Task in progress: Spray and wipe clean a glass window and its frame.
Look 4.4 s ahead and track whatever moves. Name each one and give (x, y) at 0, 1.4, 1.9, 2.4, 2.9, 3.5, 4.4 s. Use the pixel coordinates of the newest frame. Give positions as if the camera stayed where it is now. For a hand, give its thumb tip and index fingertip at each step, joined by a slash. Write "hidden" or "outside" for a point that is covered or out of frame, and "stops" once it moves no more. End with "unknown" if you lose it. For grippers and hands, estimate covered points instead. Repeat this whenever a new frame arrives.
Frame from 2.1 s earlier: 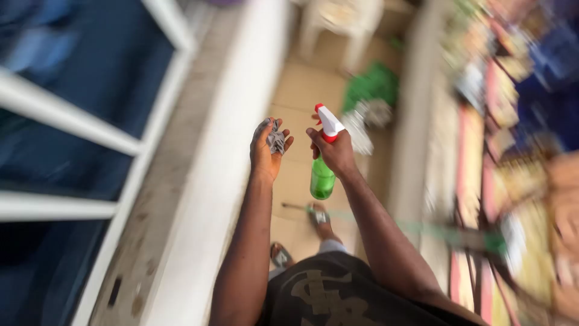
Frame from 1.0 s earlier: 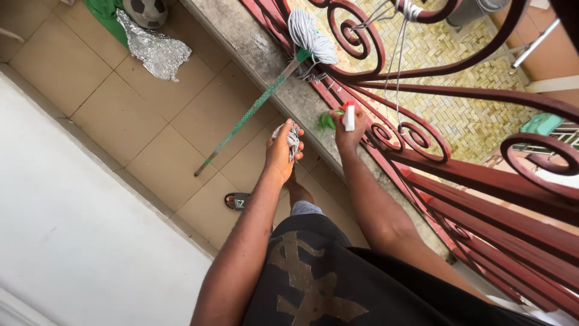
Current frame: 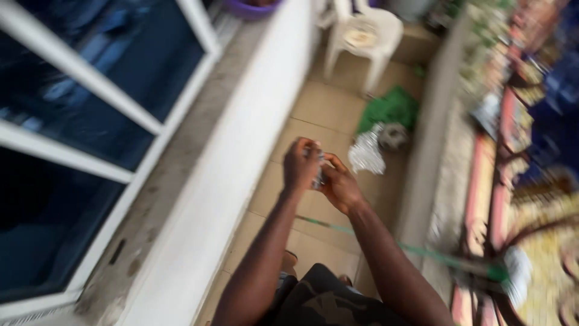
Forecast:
grey cleaning cloth: (318, 168) outside outside outside outside (17, 98) outside
left hand: (317, 142)/(312, 144) outside outside outside outside outside outside
right hand: (325, 162)/(318, 158) (3, 106)/outside outside outside outside (21, 134)/outside outside

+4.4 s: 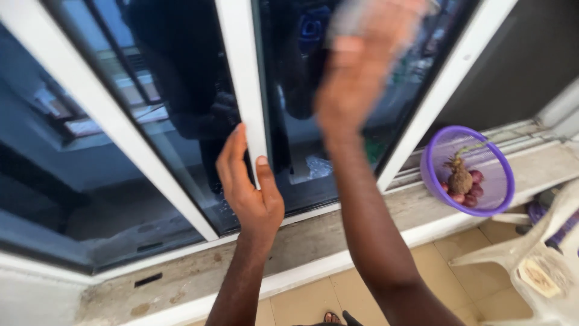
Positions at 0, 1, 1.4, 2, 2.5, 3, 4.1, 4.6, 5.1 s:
grey cleaning cloth: (366, 18) outside (449, 5) (404, 34) (455, 52) (416, 95) (357, 168) (362, 184) (348, 186)
left hand: (260, 157)/(242, 129) (343, 103)/(315, 52) (360, 95)/(347, 37) (353, 93)/(352, 39) (339, 92)/(347, 46) (323, 90)/(326, 55) (236, 158)/(216, 135) (245, 158)/(227, 133) (249, 156)/(230, 130)
right hand: (350, 41)/(380, 8) (430, 8)/outside (414, 24)/outside (399, 53)/(410, 27) (429, 71)/(445, 48) (387, 111)/(414, 92) (347, 172)/(369, 161) (354, 187)/(363, 179) (342, 188)/(346, 182)

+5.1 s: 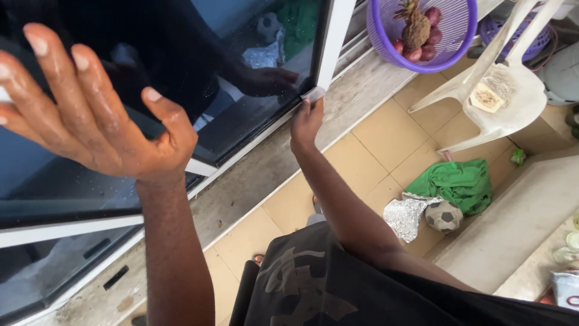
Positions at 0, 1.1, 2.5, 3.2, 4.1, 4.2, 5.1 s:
grey cleaning cloth: (313, 95) (292, 102) (190, 172) (241, 137) (226, 256) (270, 281) (313, 180)
left hand: (148, 94)/(80, 58) (140, 81)/(81, 42) (176, 203)/(157, 190) (190, 202)/(171, 185) (172, 225)/(145, 217) (216, 220)/(196, 224) (312, 215)/(308, 204)
right hand: (306, 98)/(309, 90) (289, 112)/(293, 105) (207, 167)/(196, 160) (252, 140)/(246, 129) (106, 176)/(105, 182) (212, 178)/(228, 181) (321, 207)/(319, 206)

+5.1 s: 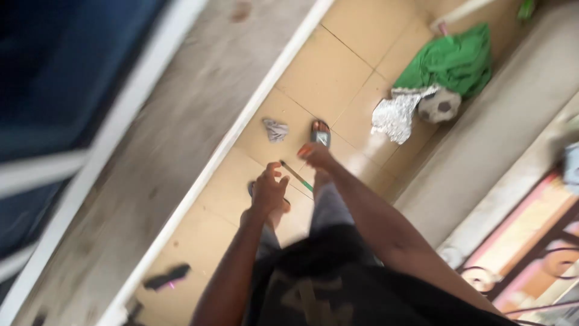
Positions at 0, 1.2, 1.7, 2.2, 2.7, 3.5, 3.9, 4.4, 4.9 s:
grey cleaning cloth: (275, 129) (328, 165) (372, 234) hidden hidden hidden hidden hidden (95, 301)
left hand: (286, 176)/(277, 162) (315, 166)/(316, 160) outside/(279, 304) unknown
right hand: (300, 153)/(298, 152) (317, 174)/(325, 170) (398, 180)/(373, 178) unknown

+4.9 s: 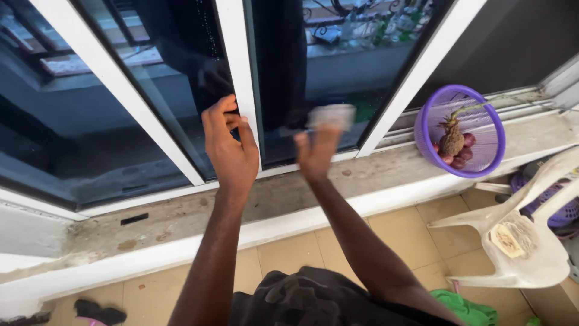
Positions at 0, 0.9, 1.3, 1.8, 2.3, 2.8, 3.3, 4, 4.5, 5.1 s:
grey cleaning cloth: (331, 117) (326, 120) (324, 121) (270, 152) (236, 164) (304, 139) (275, 150) (306, 140) (267, 160) (333, 131)
left hand: (242, 120)/(235, 99) (239, 131)/(198, 115) (215, 149)/(199, 136) (222, 183)/(223, 161) (222, 183)/(217, 164) (220, 183)/(216, 169) (224, 178)/(222, 165) (222, 169)/(222, 157) (240, 166)/(226, 158) (308, 152)/(312, 135)
right hand: (298, 131)/(320, 114) (309, 41)/(342, 9) (298, 128)/(316, 120) (268, 162)/(270, 153) (237, 178)/(238, 165) (303, 146)/(302, 136) (283, 162)/(275, 154) (296, 140)/(304, 138) (278, 161)/(279, 158) (332, 129)/(339, 126)

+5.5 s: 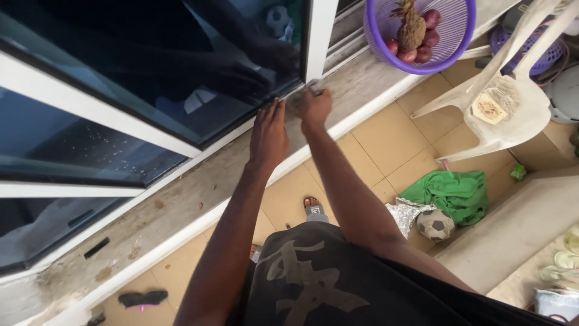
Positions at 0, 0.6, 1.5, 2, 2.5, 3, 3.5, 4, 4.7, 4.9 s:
grey cleaning cloth: (311, 90) (322, 85) (238, 128) (232, 135) (137, 175) outside (186, 160) (67, 142) (131, 179) (135, 142)
left hand: (280, 125)/(279, 100) (274, 127)/(271, 104) (192, 166)/(190, 158) (156, 193)/(152, 184) (185, 155)/(187, 146) outside (188, 211)/(167, 187) (104, 223)/(57, 209) (150, 213)/(137, 200) (153, 209)/(139, 193)
right hand: (306, 90)/(310, 90) (312, 90)/(327, 80) (233, 131)/(237, 125) (236, 148)/(224, 136) (102, 102)/(94, 81) outside (200, 182)/(181, 157) (88, 192)/(58, 168) (157, 201)/(123, 183) (151, 175)/(129, 151)

